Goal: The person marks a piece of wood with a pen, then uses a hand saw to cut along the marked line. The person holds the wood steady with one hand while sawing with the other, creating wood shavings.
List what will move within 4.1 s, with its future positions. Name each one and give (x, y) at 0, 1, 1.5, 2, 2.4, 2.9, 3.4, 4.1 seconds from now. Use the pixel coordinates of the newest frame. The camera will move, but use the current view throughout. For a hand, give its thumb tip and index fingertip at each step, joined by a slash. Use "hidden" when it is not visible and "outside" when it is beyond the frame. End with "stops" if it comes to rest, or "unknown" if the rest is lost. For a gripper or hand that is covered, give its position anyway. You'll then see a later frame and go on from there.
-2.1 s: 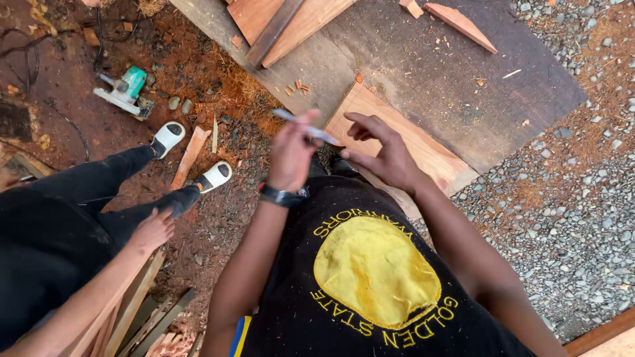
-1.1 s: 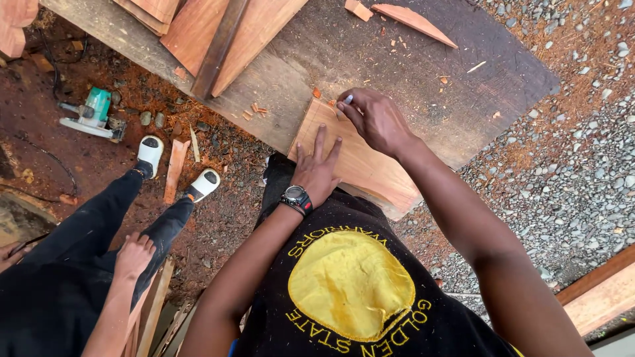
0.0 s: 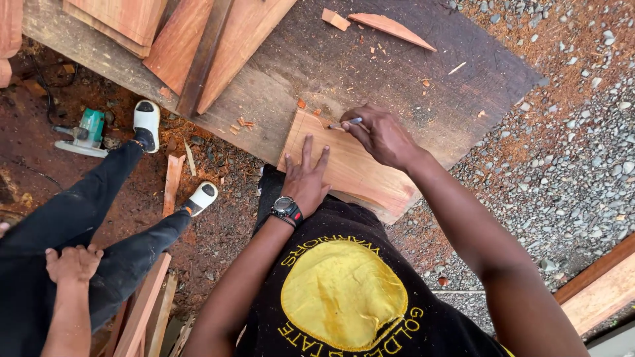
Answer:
ballpoint pen: (349, 122) (397, 149) (434, 166) (438, 163) (448, 191) (314, 211) (311, 204) (304, 204)
left hand: (329, 187)/(327, 149) (328, 187)/(326, 149) (328, 186)/(326, 150) (327, 185)/(326, 149) (314, 177)/(326, 147) (300, 150)/(293, 126) stops
right hand: (344, 125)/(343, 122) (391, 151)/(389, 148) (430, 169)/(423, 164) (434, 164)/(427, 163) (447, 194)/(444, 183) (314, 219)/(311, 208) (310, 209)/(310, 199) (297, 214)/(298, 204)

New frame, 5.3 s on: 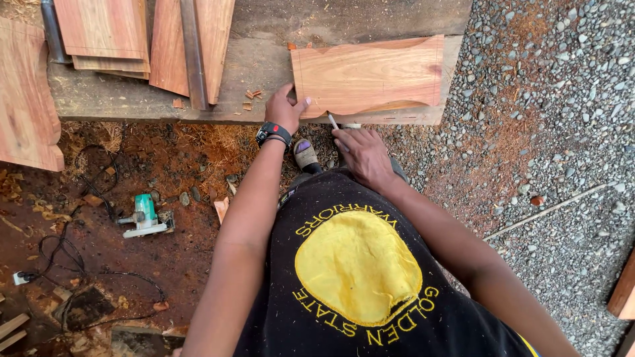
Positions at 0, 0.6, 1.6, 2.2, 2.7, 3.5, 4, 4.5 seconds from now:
ballpoint pen: (335, 126) (358, 125) (428, 111) (395, 122) (365, 134) (249, 101) (181, 120) (126, 100)
left hand: (308, 100)/(292, 85) (309, 102)/(293, 85) (305, 102)/(288, 86) (306, 104)/(289, 88) (303, 109)/(283, 91) (238, 97)/(247, 105) (189, 123)/(179, 116) (138, 97)/(122, 100)
right hand: (337, 144)/(331, 134) (361, 144)/(356, 133) (422, 126)/(419, 119) (380, 138)/(376, 130) (353, 150)/(348, 141) (374, 129)/(369, 105) (404, 103)/(402, 83) (429, 98)/(440, 85)

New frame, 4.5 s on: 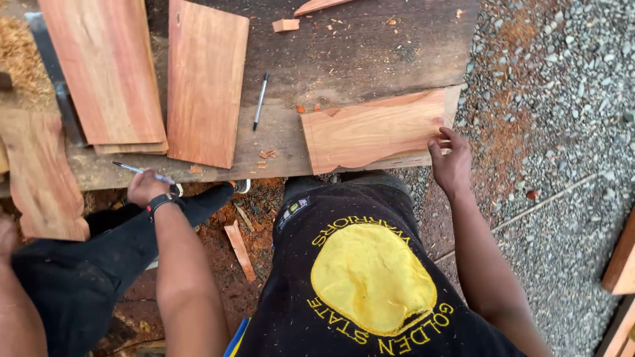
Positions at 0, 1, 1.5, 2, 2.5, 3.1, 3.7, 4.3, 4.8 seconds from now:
ballpoint pen: (144, 173) (102, 205) stops
curvy-edged wooden template: (373, 130) (372, 127) (373, 127) (365, 43) (362, 39) (362, 39) (328, 20) (326, 14) (326, 14)
rectangular yellowish wooden board: (371, 129) (371, 129) (371, 129) (371, 129) (371, 130) (450, 168) (441, 148) (432, 105) (431, 103)
left hand: (150, 160)/(136, 164) (316, 154)/(299, 141) (318, 155)/(298, 141) (297, 65)/(278, 50) (315, 140)/(299, 123) (411, 102)/(415, 60) (355, 52)/outside (284, 166)/(278, 157) (300, 115)/(299, 111)
right hand: (432, 141)/(441, 128) (426, 133)/(440, 122) (430, 135)/(444, 123) (436, 51)/(436, 31) (420, 113)/(430, 104) (524, 193)/(507, 207) (475, 199)/(452, 199) (465, 157)/(450, 172) (460, 146)/(470, 159)

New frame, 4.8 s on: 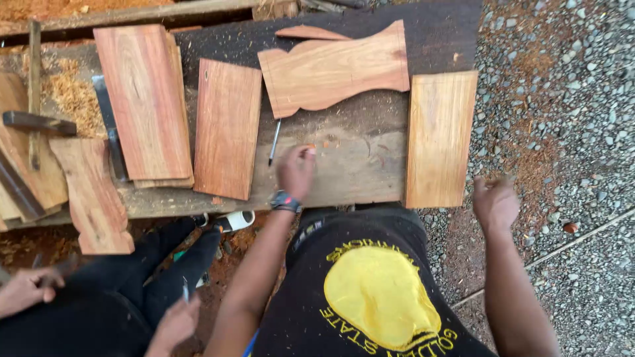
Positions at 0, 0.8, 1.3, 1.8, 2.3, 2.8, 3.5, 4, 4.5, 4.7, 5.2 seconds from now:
rectangular yellowish wooden board: (440, 140) (440, 140) (440, 140) (440, 140) (432, 135) (433, 157) (431, 174) stops
left hand: (312, 151)/(311, 147) (347, 121)/(342, 130) (347, 124)/(341, 135) (364, 120)/(360, 124) (451, 90)/(454, 61) (457, 100)/(469, 95) (447, 126)/(464, 120) stops
right hand: (472, 177)/(484, 189) outside outside outside outside/(613, 254) (623, 227)/(611, 247) outside outside outside outside outside

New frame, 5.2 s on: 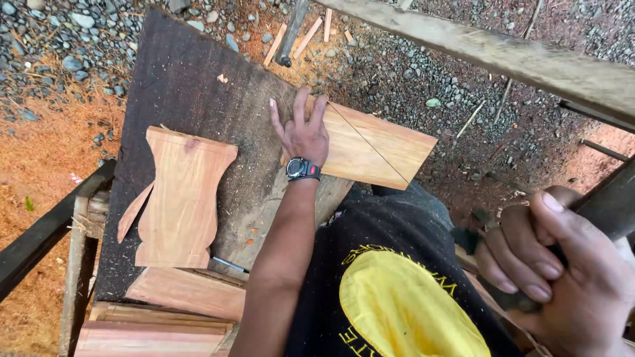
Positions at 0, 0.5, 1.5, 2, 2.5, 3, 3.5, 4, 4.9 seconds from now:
wooden frame saw: (476, 50) (442, 50) (490, 90) (433, 54) (385, 20) (401, 45) (445, 84) (472, 94) (379, 28)
right hand: (541, 198)/(550, 246) (465, 159)/(484, 209) (581, 261)/(586, 314) (457, 151)/(464, 201) (377, 90)/(384, 118) (409, 119)/(418, 162) (474, 183)/(473, 225) (583, 261)/(565, 303) (376, 90)/(379, 112)

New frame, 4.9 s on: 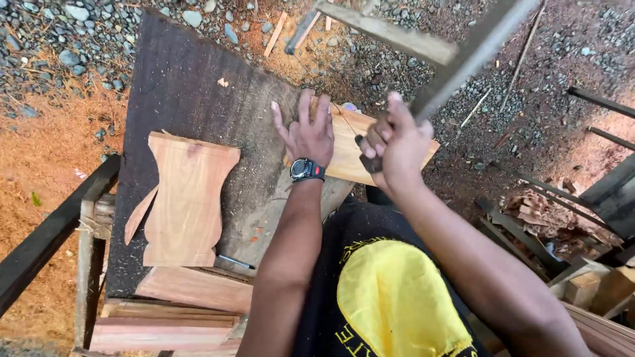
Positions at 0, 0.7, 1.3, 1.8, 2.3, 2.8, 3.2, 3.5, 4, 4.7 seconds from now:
wooden frame saw: (392, 35) (464, 77) (446, 69) (391, 40) (390, 39) (434, 59) (401, 44) (419, 43) (440, 57) (368, 25)
left hand: (326, 110)/(324, 97) (327, 113)/(327, 100) (330, 108)/(330, 99) (333, 109)/(331, 95) (329, 108)/(328, 94) (329, 106)/(328, 89) (325, 103)/(317, 84) (327, 102)/(320, 83) (327, 106)/(326, 90) (328, 102)/(325, 89)
right hand: (387, 98)/(391, 121) (487, 184)/(491, 237) (464, 155)/(471, 210) (404, 95)/(409, 125) (410, 95)/(410, 126) (479, 133)/(475, 191) (446, 122)/(450, 157) (458, 134)/(473, 182) (499, 170)/(513, 228) (396, 93)/(402, 119)

